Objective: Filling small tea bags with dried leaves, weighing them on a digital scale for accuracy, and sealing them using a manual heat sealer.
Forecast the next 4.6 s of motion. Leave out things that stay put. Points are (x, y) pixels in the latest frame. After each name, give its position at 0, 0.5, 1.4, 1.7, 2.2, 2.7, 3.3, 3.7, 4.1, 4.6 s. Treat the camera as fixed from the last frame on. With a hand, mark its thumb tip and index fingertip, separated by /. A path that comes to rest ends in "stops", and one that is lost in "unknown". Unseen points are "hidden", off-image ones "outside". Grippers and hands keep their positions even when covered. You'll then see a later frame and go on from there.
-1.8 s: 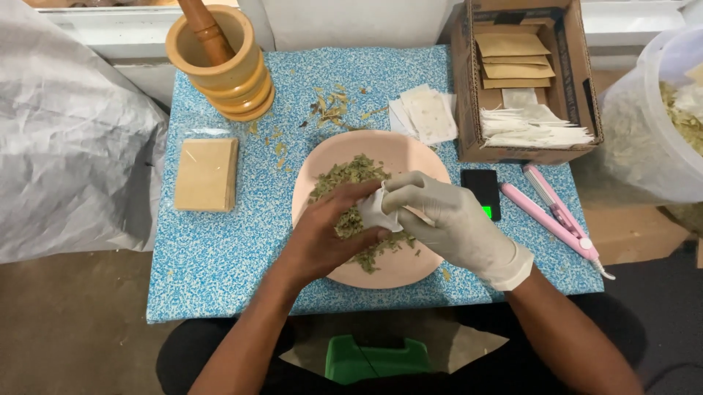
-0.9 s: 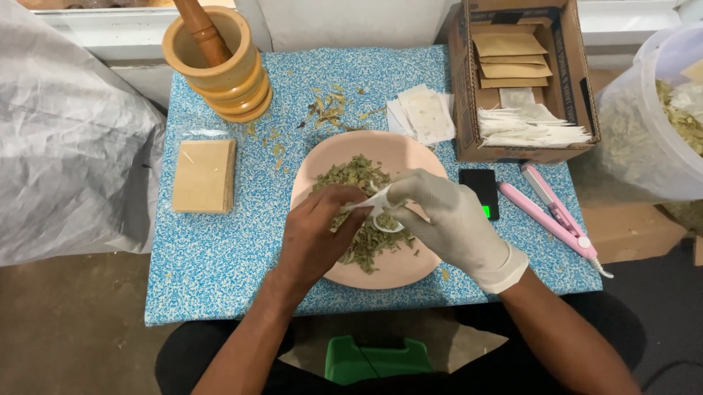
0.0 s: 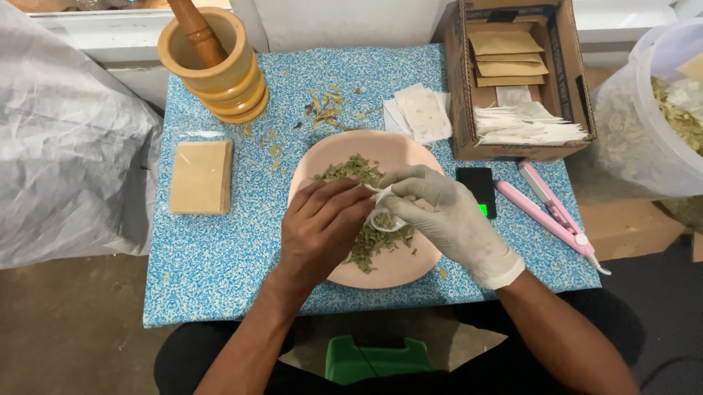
small white tea bag: (380, 197) (377, 191) (373, 206) (371, 212) (362, 222) (363, 226) (356, 219) (366, 221) (371, 214) (364, 210)
left hand: (369, 206)/(376, 202) (361, 203)/(364, 195) (361, 204)/(377, 204) (364, 214)/(386, 193) (381, 241)/(379, 219) (373, 253)/(375, 208) (353, 237)/(366, 199) (362, 238)/(374, 203) (377, 231)/(377, 195) (359, 226)/(366, 191)
right hand: (378, 207)/(379, 203) (404, 181)/(395, 176) (396, 194)/(395, 183) (392, 207)/(381, 194) (396, 222)/(377, 215) (394, 217)/(373, 217) (380, 237)/(368, 225) (386, 220)/(373, 216) (382, 219)/(369, 207) (384, 219)/(370, 204)

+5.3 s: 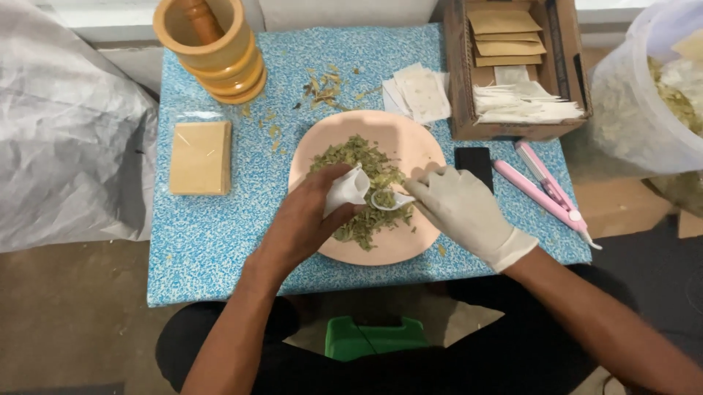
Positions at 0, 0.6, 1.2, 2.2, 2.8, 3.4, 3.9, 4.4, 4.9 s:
small white tea bag: (347, 190) (361, 195) (367, 198) (307, 205) (325, 209) (347, 189) (347, 183) (334, 179) (347, 183)
white plastic spoon: (400, 200) (423, 186) (391, 192) (419, 143) (406, 169) (395, 162) (369, 171) (410, 177) (405, 196)
left hand: (356, 208)/(347, 167) (366, 214)/(360, 176) (372, 215)/(368, 176) (324, 206)/(304, 186) (343, 215)/(324, 186) (358, 201)/(345, 164) (360, 198)/(342, 163) (355, 186)/(324, 158) (367, 186)/(336, 164)
right hand: (415, 200)/(414, 187) (458, 188)/(434, 170) (433, 161)/(423, 186) (445, 135)/(447, 150) (419, 166)/(412, 161) (408, 151)/(415, 154) (405, 143)/(407, 169) (419, 185)/(417, 184) (390, 205)/(392, 180)

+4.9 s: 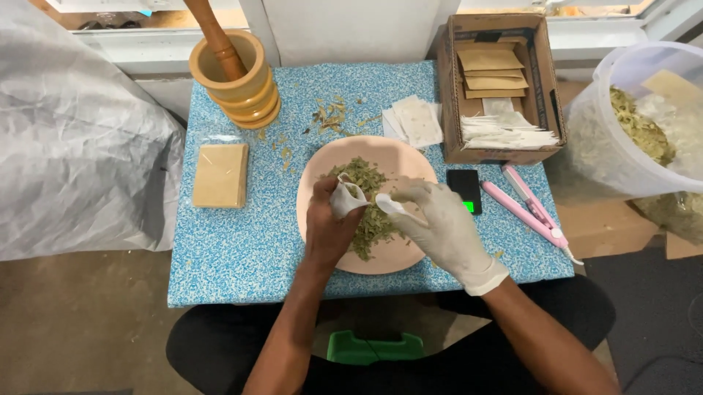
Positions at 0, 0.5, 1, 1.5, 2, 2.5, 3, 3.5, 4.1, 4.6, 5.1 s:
small white tea bag: (347, 197) (379, 192) (378, 184) (319, 192) (328, 211) (335, 214) (347, 215) (352, 212) (319, 200) (327, 206) (358, 212)
white plastic spoon: (397, 208) (404, 210) (404, 210) (398, 206) (412, 202) (398, 203) (403, 199) (378, 195) (400, 166) (399, 177) (391, 198)
left hand: (364, 200)/(338, 181) (382, 209)/(365, 168) (393, 218)/(351, 159) (334, 196)/(320, 162) (353, 203)/(331, 193) (356, 208)/(337, 204) (360, 209)/(350, 204) (366, 212)/(353, 199) (335, 190)/(321, 188) (343, 199)/(328, 191) (369, 217)/(357, 199)
right hand: (384, 217)/(386, 195) (402, 189)/(400, 180) (402, 188)/(400, 175) (402, 210)/(413, 194) (431, 195)/(434, 200) (407, 204)/(407, 200) (417, 195)/(415, 195) (407, 186)/(417, 203) (422, 158)/(420, 169) (408, 179)/(413, 175) (401, 188)/(400, 186)

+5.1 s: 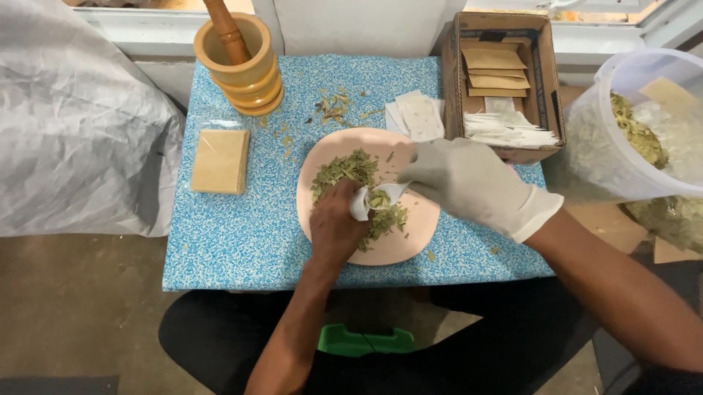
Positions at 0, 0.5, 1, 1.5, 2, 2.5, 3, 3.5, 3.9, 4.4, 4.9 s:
small white tea bag: (360, 204) (365, 204) (343, 195) (339, 192) (376, 185) (384, 177) (478, 161) stops
white plastic spoon: (394, 191) (397, 191) (399, 191) (393, 208) stops
left hand: (371, 210)/(360, 191) (376, 218)/(360, 186) (366, 199)/(346, 180) (367, 189)/(354, 181) (389, 202)/(370, 164) (371, 195)/(366, 166) (312, 189)/(310, 169) (313, 189)/(315, 175) (311, 188)/(314, 173) (310, 180)/(313, 166) (312, 157)/(318, 146)
right hand: (406, 180)/(405, 179) (400, 164)/(403, 186) (407, 198)/(406, 197) (382, 220)/(397, 202) (388, 183)/(400, 181) (401, 177)/(405, 164) (495, 168)/(500, 160) (492, 175)/(496, 170) (490, 178)/(495, 164) (488, 175)/(494, 158) (488, 172)/(492, 153)

